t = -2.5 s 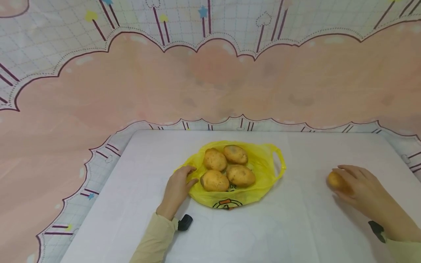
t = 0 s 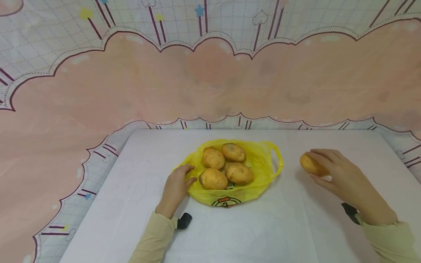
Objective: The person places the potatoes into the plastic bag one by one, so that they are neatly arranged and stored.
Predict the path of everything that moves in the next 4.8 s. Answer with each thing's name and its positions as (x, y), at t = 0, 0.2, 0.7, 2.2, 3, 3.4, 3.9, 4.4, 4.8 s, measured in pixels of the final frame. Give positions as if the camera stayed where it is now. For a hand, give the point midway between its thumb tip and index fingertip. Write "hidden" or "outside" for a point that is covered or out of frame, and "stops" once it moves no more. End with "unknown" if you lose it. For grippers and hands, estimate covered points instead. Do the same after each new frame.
yellow-brown potato: (313, 164) (310, 163) (299, 160) (259, 157) (236, 156) (230, 157) (226, 159) (224, 160) (222, 160)
right hand: (305, 166) (298, 163) (286, 160) (249, 160) (226, 160) (221, 161) (216, 162) stops

